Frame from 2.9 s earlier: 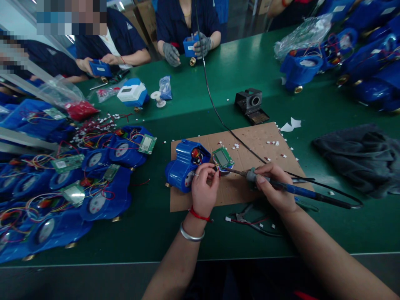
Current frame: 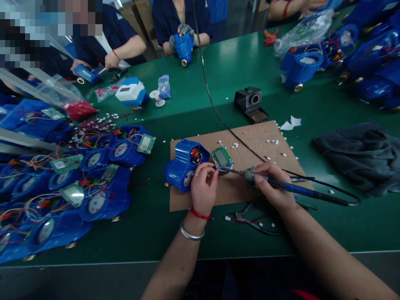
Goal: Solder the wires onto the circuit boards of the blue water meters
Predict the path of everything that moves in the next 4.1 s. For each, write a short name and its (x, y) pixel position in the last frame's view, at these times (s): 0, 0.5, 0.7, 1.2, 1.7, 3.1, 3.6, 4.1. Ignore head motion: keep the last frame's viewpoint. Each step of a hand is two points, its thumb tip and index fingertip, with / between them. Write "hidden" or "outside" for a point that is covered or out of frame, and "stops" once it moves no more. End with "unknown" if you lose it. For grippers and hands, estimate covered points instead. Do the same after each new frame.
blue-handled soldering iron: (282, 185) (283, 184) (282, 184) (283, 179) (295, 185) (291, 190) stops
thin colored meter wires: (214, 167) (214, 168) (214, 168) (215, 170) (209, 170) (209, 170) (209, 170) (209, 159)
left hand: (217, 172)/(217, 174) (216, 171)/(217, 174) (217, 171)/(217, 174) (219, 177)/(219, 178) (216, 212)/(220, 200) (206, 166)/(208, 167) (208, 163)/(210, 164) (205, 153)/(209, 151)
right hand: (254, 177)/(255, 174) (256, 176)/(255, 174) (255, 176)/(255, 174) (264, 170)/(263, 163) (273, 172)/(271, 159) (274, 177)/(265, 167) (274, 175)/(264, 164) (275, 175)/(262, 164)

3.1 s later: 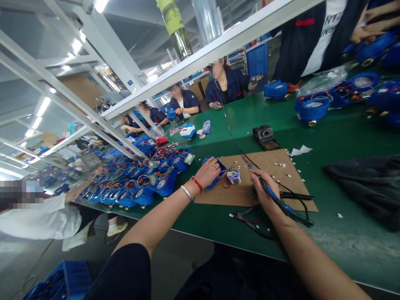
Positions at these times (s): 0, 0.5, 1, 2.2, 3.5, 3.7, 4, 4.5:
blue-handled soldering iron: (266, 187) (268, 188) (266, 188) (265, 186) (251, 175) (240, 163) (237, 165) (243, 175)
thin colored meter wires: (223, 178) (223, 178) (224, 170) hidden (216, 171) (215, 173) stops
left hand: (219, 171)/(221, 173) (221, 169)/(222, 171) (219, 164)/(223, 163) (230, 166)/(233, 169) (211, 167)/(213, 169) (207, 173)/(211, 169) (207, 177)/(210, 168) (207, 175)/(210, 166)
right hand: (253, 177)/(250, 172) (254, 176)/(250, 170) (253, 175)/(250, 171) (253, 175)/(251, 171) (244, 169)/(245, 161) (237, 162)/(238, 154) (235, 163)/(233, 153) (239, 173)/(239, 161)

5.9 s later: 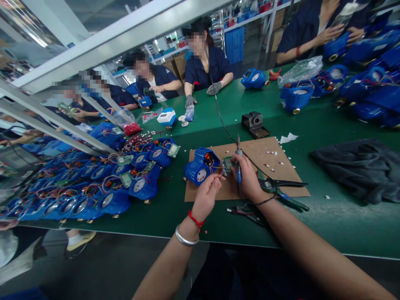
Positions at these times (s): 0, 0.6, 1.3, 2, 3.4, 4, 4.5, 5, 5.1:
blue-handled soldering iron: (239, 168) (238, 169) (239, 169) (239, 169) (267, 180) (269, 183) stops
thin colored meter wires: (217, 173) (215, 172) (220, 168) stops
left hand: (220, 179)/(224, 180) (221, 182)/(222, 180) (222, 172)/(224, 170) stops
right hand: (235, 168)/(232, 155) (233, 169)/(232, 156) (234, 168)/(232, 155) (234, 167)/(232, 155) (255, 175)/(256, 170) (251, 179)/(251, 175) (251, 180)/(251, 177) (254, 179)/(253, 175) (254, 179)/(253, 175)

